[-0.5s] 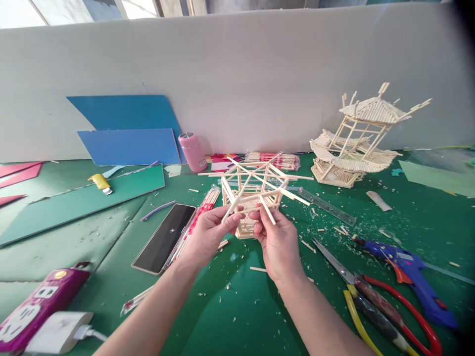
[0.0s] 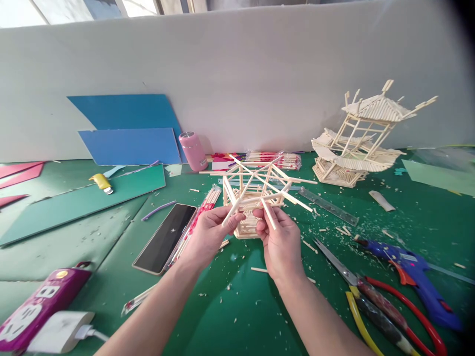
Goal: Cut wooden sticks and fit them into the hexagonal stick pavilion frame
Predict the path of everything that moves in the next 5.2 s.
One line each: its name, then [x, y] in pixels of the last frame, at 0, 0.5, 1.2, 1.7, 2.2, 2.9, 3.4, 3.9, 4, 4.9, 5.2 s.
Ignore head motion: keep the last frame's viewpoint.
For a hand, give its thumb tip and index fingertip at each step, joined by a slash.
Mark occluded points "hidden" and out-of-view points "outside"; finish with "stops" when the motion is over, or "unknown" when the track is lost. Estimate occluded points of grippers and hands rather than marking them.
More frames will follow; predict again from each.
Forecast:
left hand: [244, 216]/[244, 225] [245, 211]/[241, 225] [243, 210]/[244, 220] [244, 210]/[245, 213] [246, 208]/[245, 211] [244, 209]/[243, 210] [248, 209]/[246, 209] [247, 209]/[245, 210] stops
right hand: [265, 204]/[259, 210] [265, 202]/[257, 208] [264, 202]/[257, 203] [269, 201]/[258, 200] [267, 201]/[257, 202] [273, 203]/[261, 202] [273, 200]/[264, 201] [274, 200]/[265, 202] [272, 201]/[264, 201] [269, 201]/[261, 201] [267, 201]/[261, 200]

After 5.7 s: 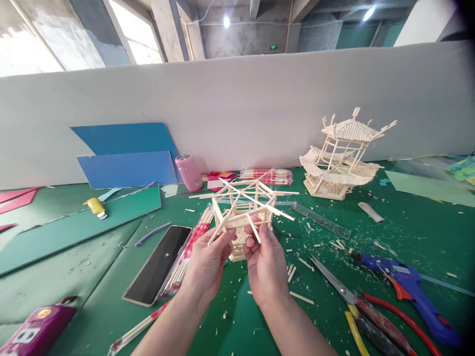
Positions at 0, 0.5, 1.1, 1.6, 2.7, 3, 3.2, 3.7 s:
short wooden stick: [240, 223] [242, 226] [270, 267] [271, 291] [271, 291] [269, 288] [270, 288] [268, 293]
scissors with red and yellow handles: [363, 306] [363, 306] [363, 306] [363, 306] hidden hidden hidden [328, 350]
left hand: [239, 230]/[236, 234] [240, 233]/[240, 230] [239, 247]/[237, 236] [272, 286]/[280, 313] [274, 292]/[280, 311] [271, 287]/[278, 307] [271, 289]/[279, 309] [270, 294]/[279, 316]
right hand: [263, 221]/[255, 220] [264, 223]/[256, 223] [281, 254]/[267, 258] [273, 301]/[275, 331] unknown

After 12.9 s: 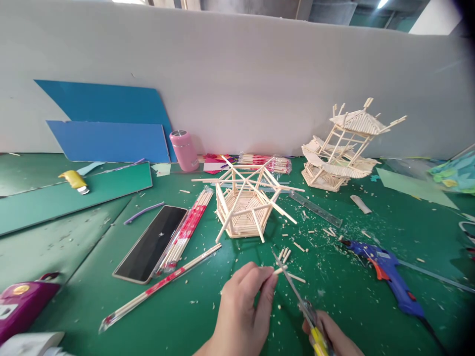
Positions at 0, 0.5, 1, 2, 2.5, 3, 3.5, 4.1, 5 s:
short wooden stick: [275, 273] [280, 282] [273, 273] [265, 248] [258, 287] [311, 318] [293, 269] [279, 242] [244, 210]
scissors with red and yellow handles: hidden hidden hidden [350, 288] [331, 265] stops
left hand: [271, 278]/[278, 281] [273, 294]/[283, 291] [279, 272]/[277, 287] [273, 256]/[275, 255] [257, 295]/[270, 299] [301, 320]/[308, 337] [293, 273]/[291, 286] [235, 235]/[225, 223] [239, 207]/[243, 218]

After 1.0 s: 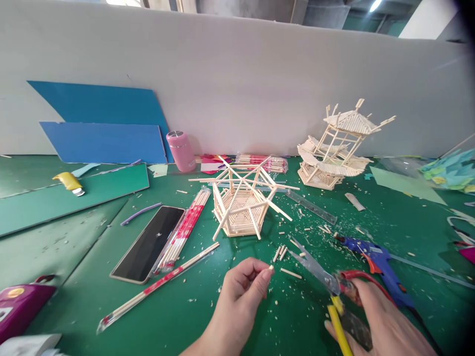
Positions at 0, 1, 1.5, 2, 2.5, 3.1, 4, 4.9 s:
short wooden stick: [269, 269] [262, 245] [256, 283] [306, 311] [289, 264] [275, 239] [240, 208] [241, 201]
scissors with red and yellow handles: hidden [345, 283] [327, 261] stops
left hand: [275, 267]/[274, 282] [270, 253]/[272, 252] [254, 290]/[267, 294] [297, 313]/[304, 330] [288, 268]/[287, 281] [233, 233]/[223, 222] [236, 206]/[240, 216] [234, 204]/[243, 206]

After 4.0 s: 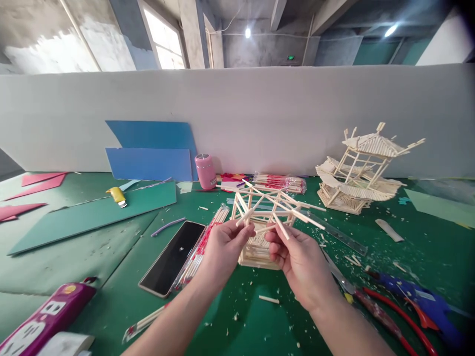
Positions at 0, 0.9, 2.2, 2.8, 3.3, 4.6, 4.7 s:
short wooden stick: [260, 228] [261, 221] stops
left hand: [256, 226]/[260, 236] [254, 224]/[262, 226] [257, 228]/[260, 226] [257, 228]/[259, 227] stops
right hand: [275, 223]/[270, 229] [272, 215]/[266, 223] [269, 213]/[262, 220] stops

